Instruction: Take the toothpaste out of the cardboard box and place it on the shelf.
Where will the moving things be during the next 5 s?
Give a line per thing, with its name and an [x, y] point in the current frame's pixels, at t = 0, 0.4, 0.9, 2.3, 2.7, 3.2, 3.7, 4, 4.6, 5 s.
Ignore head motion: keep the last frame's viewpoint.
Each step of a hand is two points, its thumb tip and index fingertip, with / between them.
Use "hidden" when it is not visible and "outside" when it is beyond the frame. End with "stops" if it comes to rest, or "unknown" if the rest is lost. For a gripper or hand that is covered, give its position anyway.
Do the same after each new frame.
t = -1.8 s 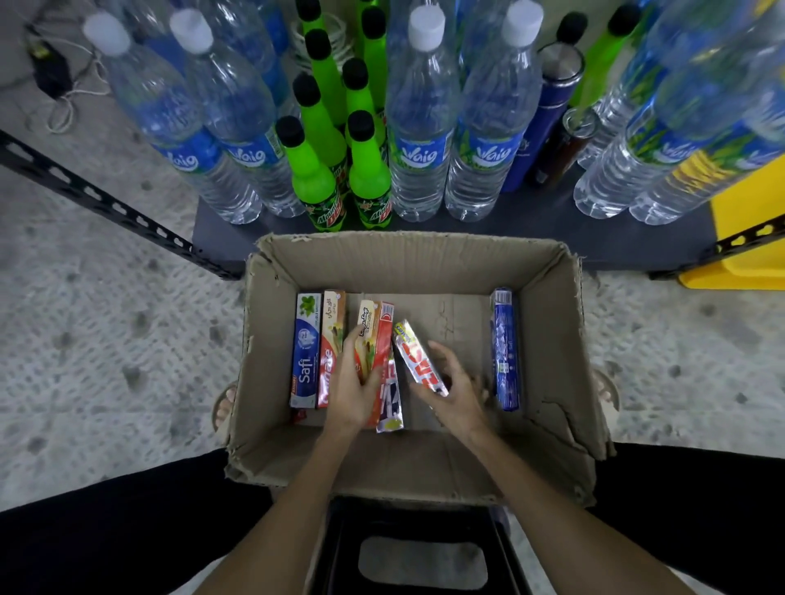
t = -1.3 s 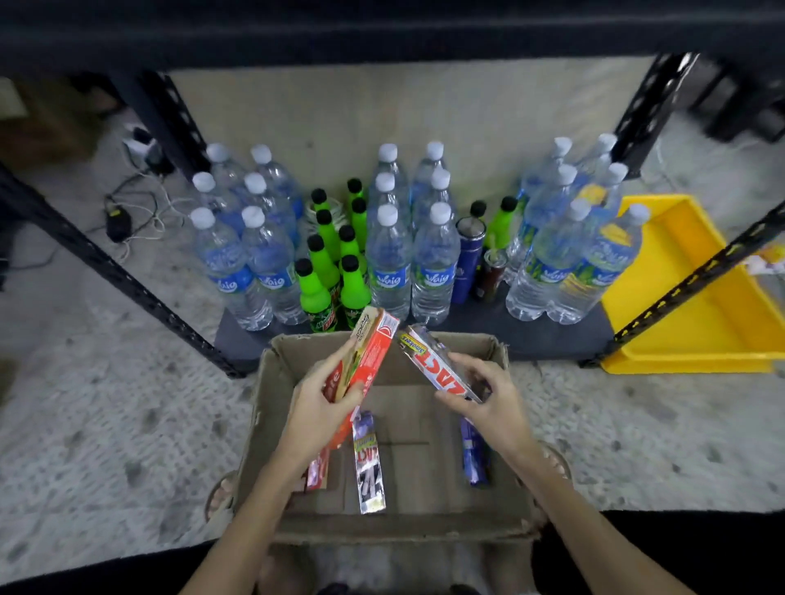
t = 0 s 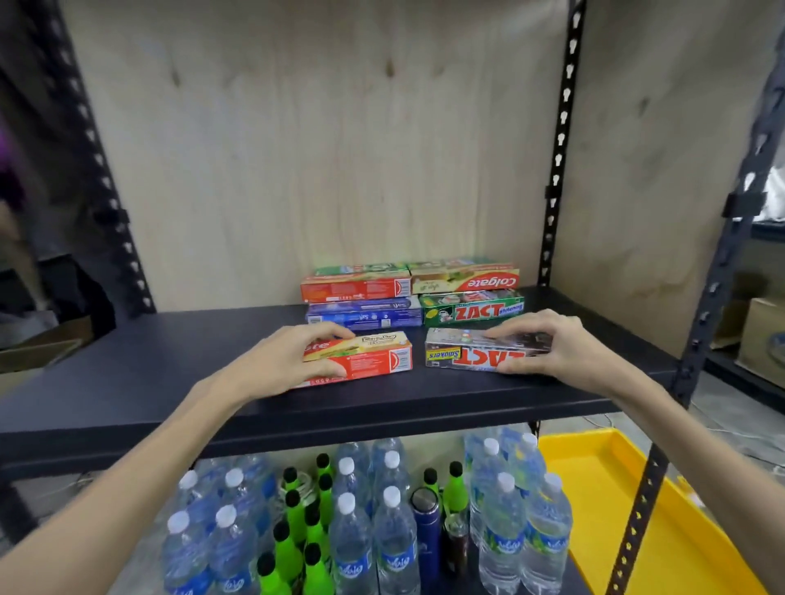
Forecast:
red and cream Colgate toothpaste box: [350, 359] [374, 333] [369, 326] hidden hidden hidden hidden [367, 326] stops
silver Zact Smokers toothpaste box: [487, 351] [477, 321] [476, 318] hidden hidden hidden hidden [480, 317] stops
red and cream Colgate toothpaste box: outside outside outside outside outside outside outside outside [310, 411] [341, 357]
silver Zact Smokers toothpaste box: outside outside outside outside outside outside outside outside [498, 404] [489, 346]
left hand: [351, 370]/[355, 337] [369, 341]/[376, 312] [371, 331]/[366, 302] outside outside outside outside outside [283, 407]/[311, 389] [336, 333]/[355, 332]
right hand: [504, 366]/[487, 331] [489, 333]/[478, 306] [485, 326]/[476, 300] outside outside outside outside outside/[409, 591] [518, 429]/[488, 372] [498, 358]/[467, 325]

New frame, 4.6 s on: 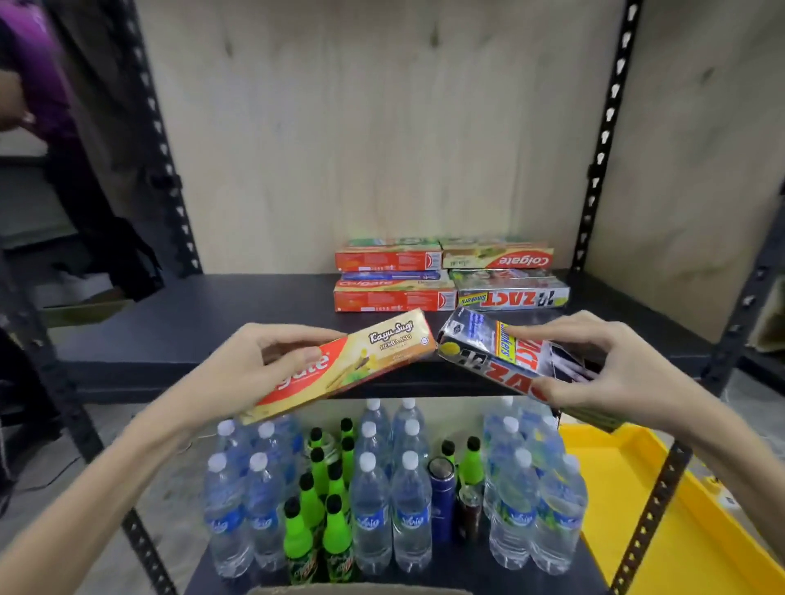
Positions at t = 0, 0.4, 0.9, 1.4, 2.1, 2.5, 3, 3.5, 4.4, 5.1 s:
red and cream Colgate toothpaste box: [341, 366] [372, 321] [394, 291] [396, 269] [389, 264] stops
silver Zact Smokers toothpaste box: [521, 364] [517, 320] [509, 288] [494, 265] [496, 264] stops
left hand: [319, 354]/[345, 340] [368, 297]/[386, 297] [398, 302]/[403, 270] [409, 268]/[410, 251] [424, 269]/[410, 241] [391, 397]/[387, 378] outside outside outside outside
right hand: [540, 393]/[513, 336] [525, 330]/[496, 296] [515, 305]/[506, 269] [494, 275]/[484, 251] [488, 268]/[493, 247] [474, 392]/[475, 362] outside outside outside outside/[447, 583]

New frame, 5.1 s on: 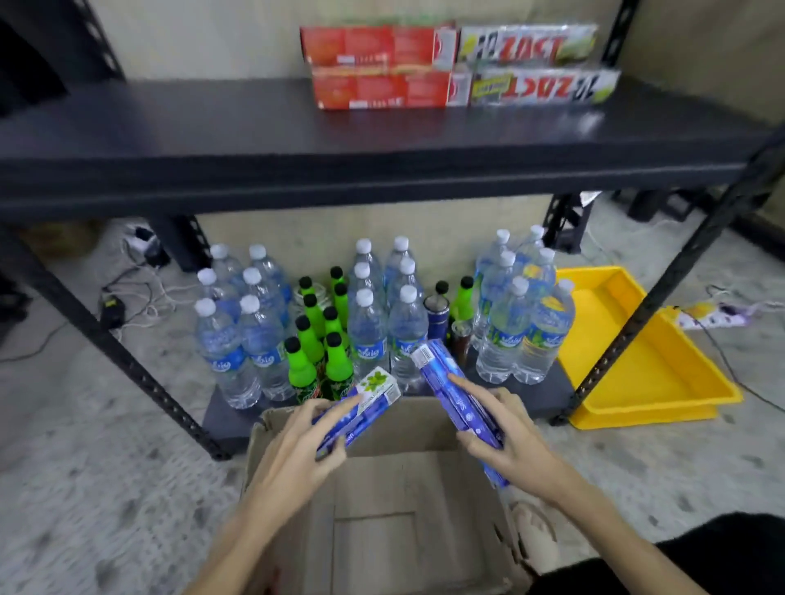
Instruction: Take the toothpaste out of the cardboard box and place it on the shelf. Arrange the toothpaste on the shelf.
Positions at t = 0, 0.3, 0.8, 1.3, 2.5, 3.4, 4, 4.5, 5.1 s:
red and cream Colgate toothpaste box: [391, 88] [391, 88] [391, 88] [391, 88] [391, 88] [401, 82] [463, 84] [462, 82] [456, 97]
silver Zact Smokers toothpaste box: [543, 86] [543, 86] [543, 86] [543, 86] [543, 86] [583, 45] [648, 47] [654, 48] [618, 59]
red and cream Colgate toothpaste box: [378, 47] [378, 47] [378, 47] [378, 47] [378, 47] [398, 53] [460, 57] stops
silver Zact Smokers toothpaste box: [527, 44] [527, 44] [527, 44] [527, 44] [527, 44] [550, 34] [612, 35] [613, 32] [607, 37]
blue Safi toothpaste box: [356, 413] [359, 282] [392, 58] [411, 70] [381, 94] [396, 111] [460, 111] [461, 113] [465, 97]
blue Safi toothpaste box: [461, 409] [490, 297] [563, 110] [532, 114] [564, 106] [586, 114] [644, 114] [642, 116] [633, 117]
red and cream Colgate toothpaste box: [383, 33] [383, 33] [383, 33] [383, 33] [383, 33] [392, 36] [454, 36] stops
red and cream Colgate toothpaste box: outside outside outside outside outside [537, 1] [604, 7] [603, 10] [598, 19]
green Zact toothpaste box: [384, 18] [384, 18] [384, 18] [384, 18] [384, 18] [388, 23] [450, 23] stops
green Zact toothpaste box: [506, 7] [506, 7] [506, 7] [506, 7] [506, 7] [510, 7] [570, 7] stops
left hand: [342, 443]/[360, 394] [335, 322]/[366, 264] [340, 108]/[388, 43] [371, 95]/[409, 63] [302, 1]/[333, 33] outside/[361, 31] outside/[424, 31] outside/[405, 30] [425, 106]/[409, 28]
right hand: [461, 431]/[457, 377] [496, 325]/[487, 248] [593, 120]/[591, 14] [568, 98]/[549, 48] [454, 63]/[477, 4] [448, 70]/outside [522, 65]/outside [521, 74]/[544, 10] [515, 88]/[526, 65]

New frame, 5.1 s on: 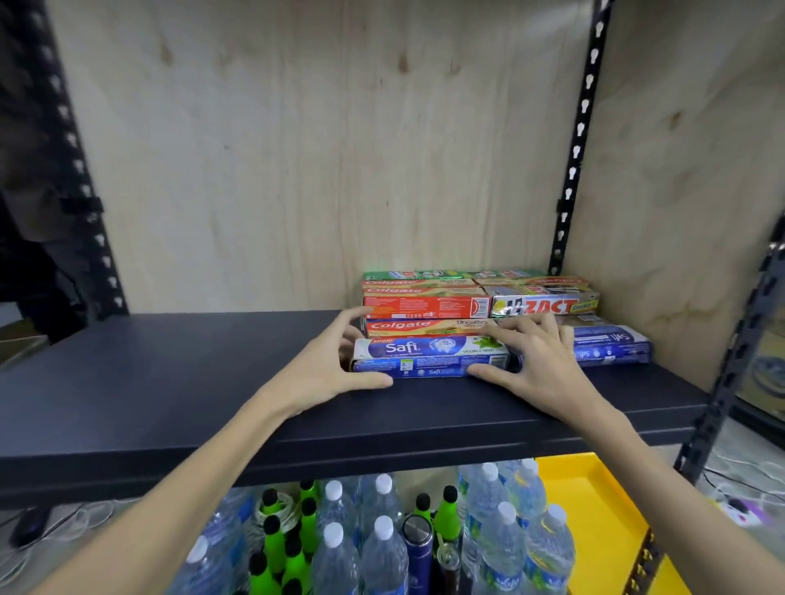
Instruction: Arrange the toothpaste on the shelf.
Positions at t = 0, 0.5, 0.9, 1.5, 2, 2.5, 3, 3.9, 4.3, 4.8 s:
blue Safi toothpaste box: [429, 356] [308, 361] [207, 343] [188, 314] [179, 310] [175, 310] stops
blue Safi toothpaste box: [586, 346] [586, 346] [586, 346] [586, 346] [586, 346] [586, 346] [586, 346] [555, 348] [541, 347] [414, 363]
left hand: [391, 382]/[378, 314] [249, 377]/[242, 333] [135, 358]/[126, 327] [126, 319]/[102, 304] [115, 318]/[100, 300] [121, 321]/[85, 291] [256, 353]/[240, 305] [537, 366]/[523, 321] [524, 368]/[509, 331] [377, 387]/[369, 348]
right hand: [471, 366]/[478, 334] [369, 373]/[370, 313] [239, 348]/[246, 306] [214, 317]/[214, 281] [209, 310]/[208, 273] [213, 311]/[228, 273] [276, 363]/[289, 309] [562, 361]/[616, 313] [563, 364]/[610, 320] [475, 384]/[485, 346]

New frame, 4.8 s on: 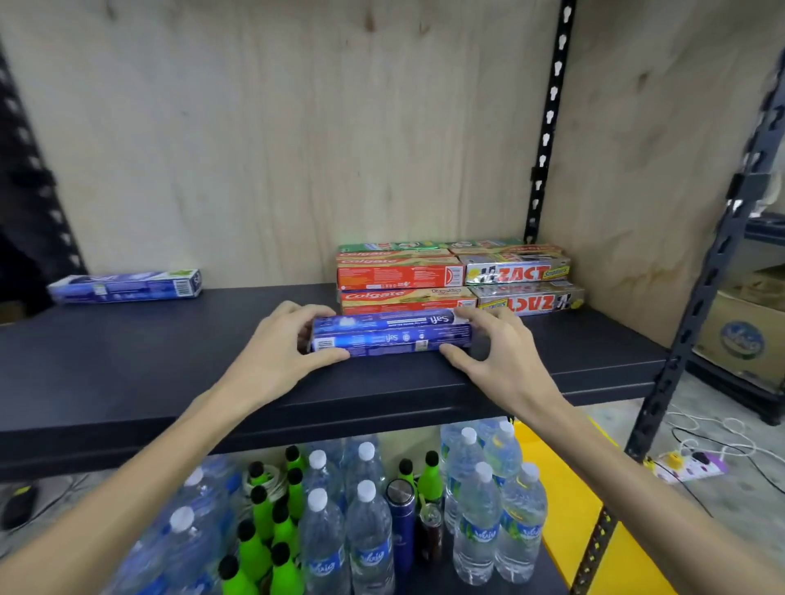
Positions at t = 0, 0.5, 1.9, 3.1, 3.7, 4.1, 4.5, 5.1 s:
blue Safi toothpaste box: [391, 334] [249, 330] [241, 331] [133, 316] [140, 301] [140, 301] [145, 301] [116, 307]
left hand: [348, 355]/[341, 318] [187, 332]/[186, 304] [184, 337]/[158, 297] [52, 331]/[40, 317] [81, 310]/[61, 293] [82, 308]/[62, 291] [94, 311]/[36, 269] [185, 305]/[176, 276]
right hand: [445, 349]/[455, 312] [313, 345]/[313, 313] [243, 360]/[278, 307] [157, 311]/[158, 282] [152, 303]/[167, 279] [147, 302]/[176, 279] [144, 301]/[183, 272] [238, 305]/[260, 268]

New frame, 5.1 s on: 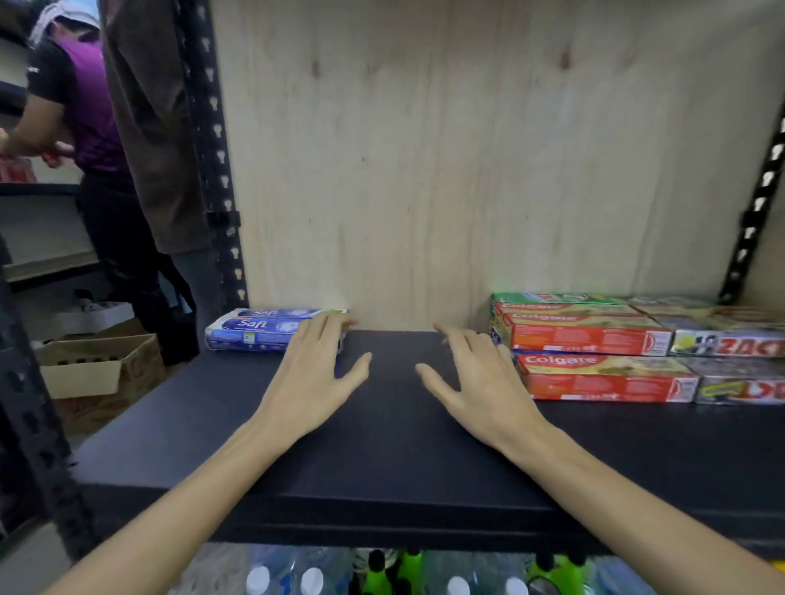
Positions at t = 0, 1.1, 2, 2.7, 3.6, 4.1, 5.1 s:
red and cream Colgate toothpaste box: [589, 335] [531, 340] [652, 292] [691, 292] [718, 285] stops
red and cream Colgate toothpaste box: [574, 313] [574, 313] [574, 313] [574, 313] [531, 316] [631, 254] [691, 266]
left hand: [367, 357]/[357, 324] [521, 337]/[509, 312] [637, 284]/[612, 261] [606, 289]/[582, 267] [495, 308]/[484, 294] [595, 248]/[568, 228] [548, 327]/[542, 321]
right hand: [423, 362]/[439, 320] [634, 346]/[646, 327] [753, 289]/[769, 268] [725, 290]/[732, 281] [605, 319]/[616, 294] [693, 258]/[711, 242] [613, 325]/[608, 313]

